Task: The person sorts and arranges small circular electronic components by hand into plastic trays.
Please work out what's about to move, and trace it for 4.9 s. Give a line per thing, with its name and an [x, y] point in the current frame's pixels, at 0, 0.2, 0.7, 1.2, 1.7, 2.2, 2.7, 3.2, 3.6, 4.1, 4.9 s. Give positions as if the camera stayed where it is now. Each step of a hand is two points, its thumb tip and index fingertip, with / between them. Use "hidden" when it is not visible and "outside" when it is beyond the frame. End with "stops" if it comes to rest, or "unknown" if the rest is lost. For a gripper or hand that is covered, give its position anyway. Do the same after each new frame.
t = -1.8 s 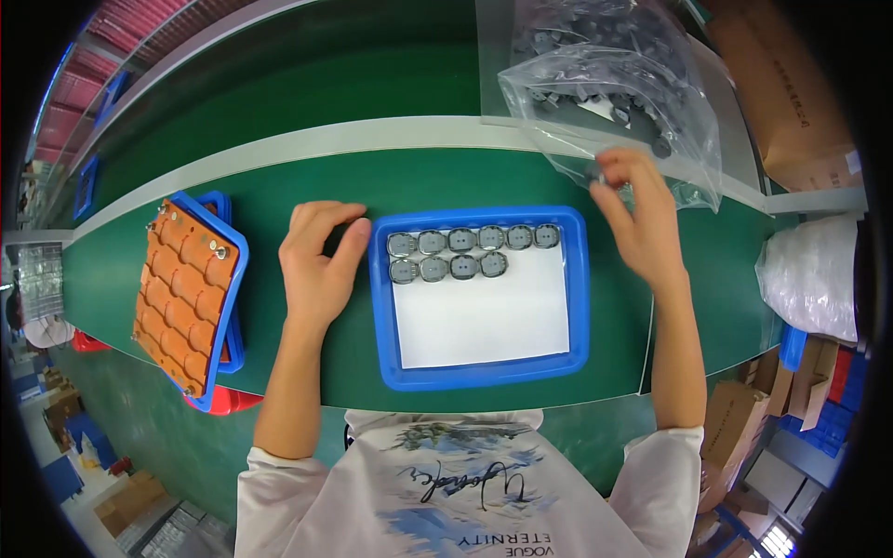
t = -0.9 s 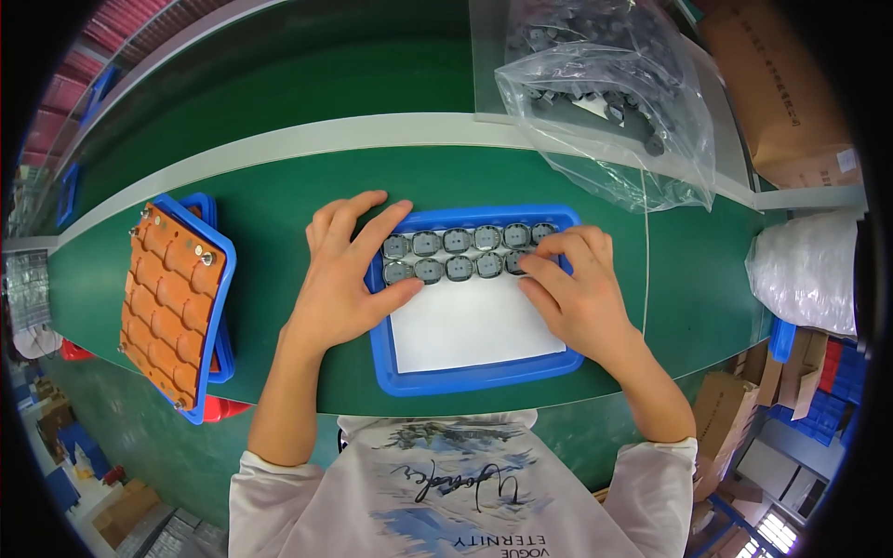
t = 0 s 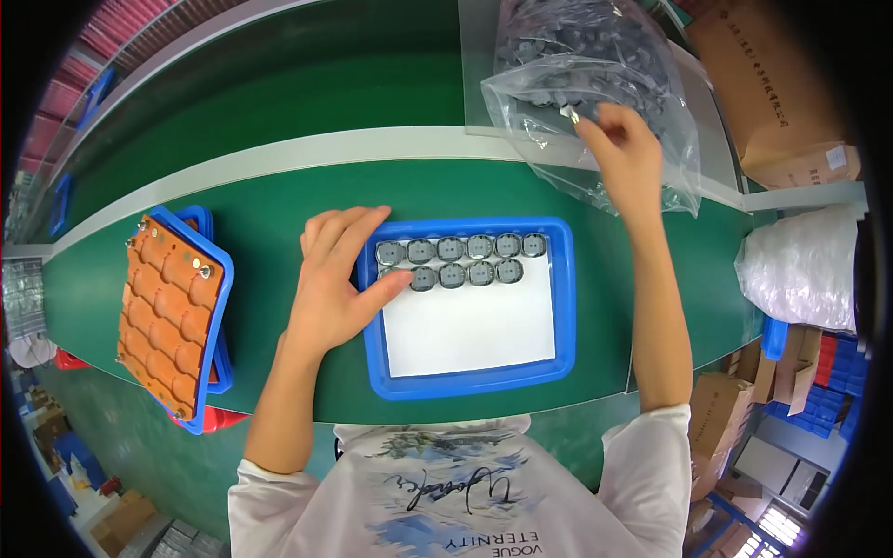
gray round component: hidden [584, 246] [577, 270] [534, 268] stops
gray round component: hidden hidden hidden hidden hidden hidden hidden hidden [533, 89] [303, 311] [327, 328]
gray round component: hidden hidden hidden hidden [606, 275] [611, 251] [611, 248] [610, 246] [609, 245] [608, 243] [597, 274]
left hand: [400, 279]/[383, 216] [399, 279]/[386, 219] [395, 276]/[380, 217] [391, 274]/[377, 212] [485, 290]/[515, 213] [525, 108]/[518, 98] [521, 97]/[508, 89] [477, 72]/[468, 62] [510, 90]/[509, 77] [305, 305]/[311, 285] [331, 344]/[328, 337]
right hand: [577, 131]/[589, 118] [585, 257]/[603, 248] [586, 287]/[591, 274] [548, 287]/[543, 274] [589, 287]/[597, 259] [595, 259]/[603, 247] [596, 254]/[603, 242] [580, 232]/[583, 229] [578, 229]/[581, 227] [596, 253]/[603, 244] [602, 293]/[606, 280]

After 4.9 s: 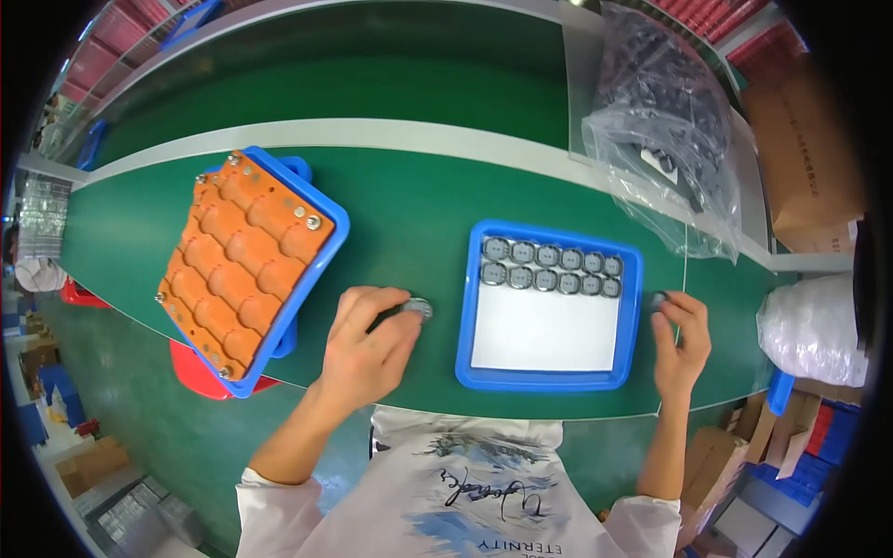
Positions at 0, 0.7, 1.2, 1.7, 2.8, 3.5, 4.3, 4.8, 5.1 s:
gray round component: [417, 308] [488, 297] stops
gray round component: [657, 300] [517, 300] stops
gray round component: hidden hidden hidden [662, 328] [543, 301] stops
gray round component: hidden hidden hidden hidden hidden hidden [654, 150] [513, 219] [409, 274]
left hand: [413, 326]/[416, 318] [478, 314]/[489, 306] [460, 289]/[457, 247] [486, 317]/[492, 234] [522, 272]/[543, 230] [604, 156]/[607, 136] [648, 170]/[644, 141] [416, 267]/[392, 274] [402, 279]/[395, 258]
right hand: [654, 319]/[660, 308] [533, 315]/[533, 301] [664, 167]/[677, 153] [652, 328]/[667, 319] [642, 219]/[652, 199] [613, 162]/[633, 142] [691, 163]/[690, 164] [643, 335]/[649, 319] [646, 338]/[649, 324]

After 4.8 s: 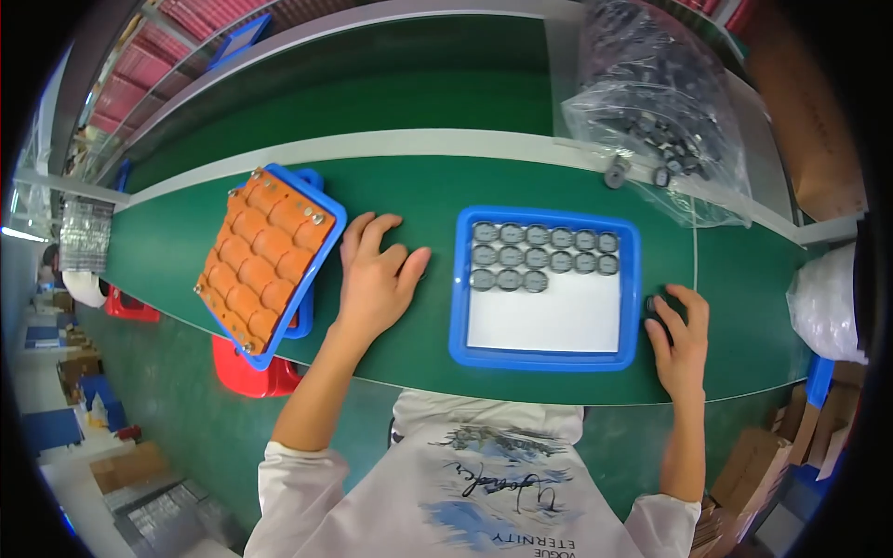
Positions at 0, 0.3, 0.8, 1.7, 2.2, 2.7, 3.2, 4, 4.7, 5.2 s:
gray round component: [501, 206] [412, 263] [463, 277] [524, 280] [557, 281] stops
gray round component: [650, 304] [652, 304] [656, 297] [582, 283] stops
gray round component: hidden hidden hidden hidden [671, 207] [664, 291] [666, 287] [606, 284] stops
gray round component: [614, 177] [614, 177] [614, 177] [614, 177] [600, 159] [414, 281] [409, 288] [412, 283] [481, 299] [479, 299]
gray round component: hidden hidden hidden hidden hidden hidden hidden hidden [671, 234] [653, 245]
left hand: [420, 258]/[399, 266] [406, 269]/[397, 249] [456, 291]/[466, 263] [573, 282]/[586, 257] [596, 170]/[587, 150] [414, 292]/[411, 271] [397, 306]/[407, 289] [400, 302]/[404, 292] [475, 319]/[481, 307] [416, 301]/[415, 292]
right hand: [656, 319]/[660, 301] [659, 322]/[660, 306] [654, 314]/[660, 303] [649, 207]/[648, 182] [664, 224]/[670, 211] [655, 305]/[666, 298] [662, 307]/[668, 299] [625, 300]/[624, 289] [665, 253]/[681, 257] [668, 321]/[674, 308]

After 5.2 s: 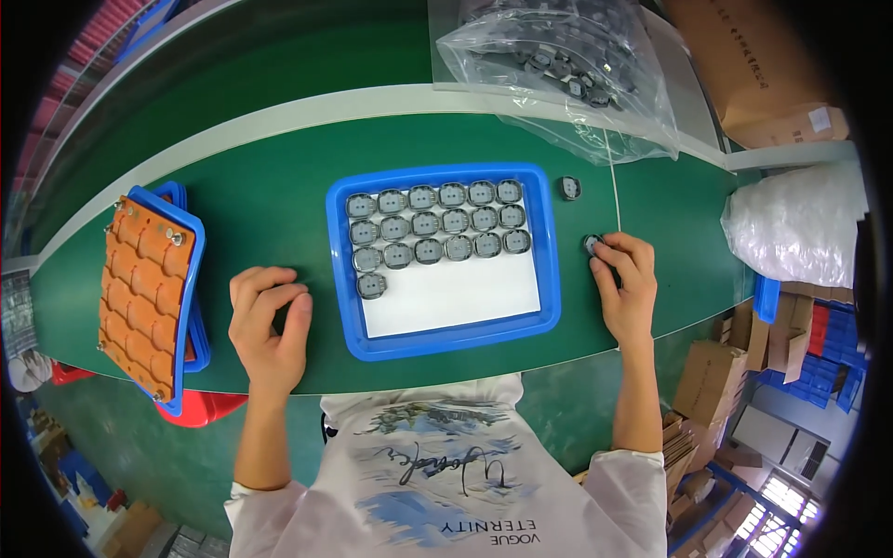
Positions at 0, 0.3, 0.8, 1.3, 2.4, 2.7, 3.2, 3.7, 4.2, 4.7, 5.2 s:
gray round component: [592, 246] [587, 242] [399, 283] stops
gray round component: [568, 188] [568, 188] [568, 188] [570, 190] [437, 278] stops
gray round component: hidden hidden hidden hidden hidden hidden hidden [581, 262] [583, 265] [473, 283] [460, 273]
right hand: [595, 265]/[599, 250] [594, 257]/[596, 248] [433, 299]/[424, 297] [574, 200]/[588, 188] [458, 297]/[453, 289] [534, 199]/[534, 175] [598, 85]/[602, 98] [584, 281]/[591, 258] [581, 279]/[595, 272] [497, 305]/[494, 298] [484, 295]/[477, 281]

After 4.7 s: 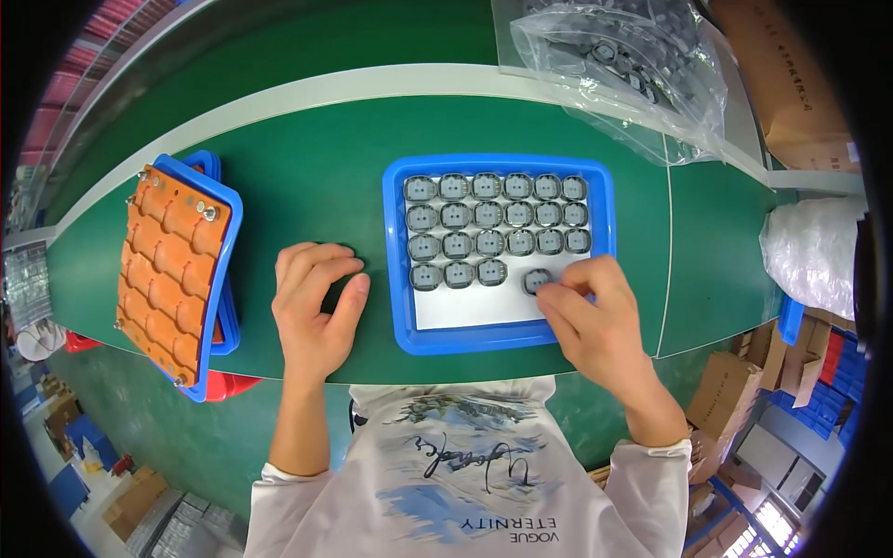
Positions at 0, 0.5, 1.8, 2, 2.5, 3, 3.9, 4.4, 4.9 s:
gray round component: [537, 280] [524, 270] stops
gray round component: hidden hidden [645, 271] [623, 278] [549, 273] [551, 265] stops
gray round component: hidden hidden hidden hidden hidden hidden hidden [659, 118] [640, 257]
gray round component: hidden hidden hidden hidden hidden hidden hidden [387, 156] [360, 233]
left hand: [364, 281]/[355, 269] [365, 284]/[356, 270] [360, 280]/[353, 266] [361, 278]/[354, 265] [359, 284]/[352, 271] [351, 277]/[346, 263] [586, 64]/[584, 51] [395, 170]/[390, 153] [371, 246]/[356, 236]
right hand: [551, 302]/[551, 296] [538, 292]/[535, 277] [645, 288]/[648, 272] [625, 293]/[628, 283] [562, 296]/[556, 286] [635, 158]/[638, 132] [629, 104]/[633, 96] [653, 129]/[658, 115] [638, 263]/[641, 246]

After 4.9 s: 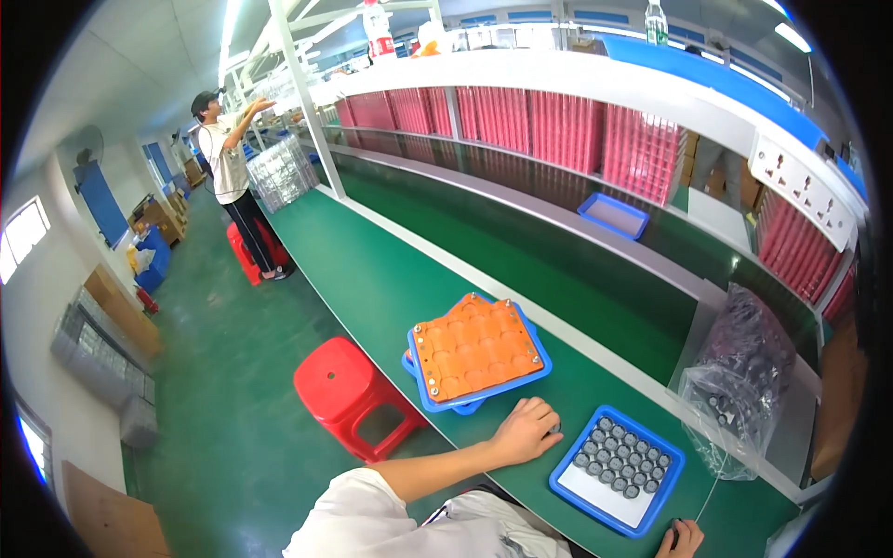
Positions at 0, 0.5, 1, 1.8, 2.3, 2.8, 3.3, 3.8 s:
gray round component: [674, 531] [658, 520] [639, 505] [644, 500] stops
gray round component: [555, 428] [552, 430] [549, 431] [568, 478] stops
gray round component: hidden hidden hidden [728, 419] [585, 491] [581, 487] stops
empty blue tray with white liner: [614, 216] [614, 216] [614, 216] hidden hidden hidden hidden [653, 233]
left hand: [555, 438]/[554, 428] [543, 447]/[552, 443] [536, 435]/[547, 431] [555, 487]/[566, 482] [558, 484]/[568, 481] [558, 485]/[568, 481] [531, 450]/[537, 437] [527, 481]/[548, 473]
right hand: [671, 533]/[679, 524] [672, 542]/[676, 538] [634, 525]/[636, 515] [722, 424]/[731, 415] [575, 506]/[583, 500] [584, 505]/[585, 497] [659, 363]/[662, 344] [680, 241]/[687, 250]

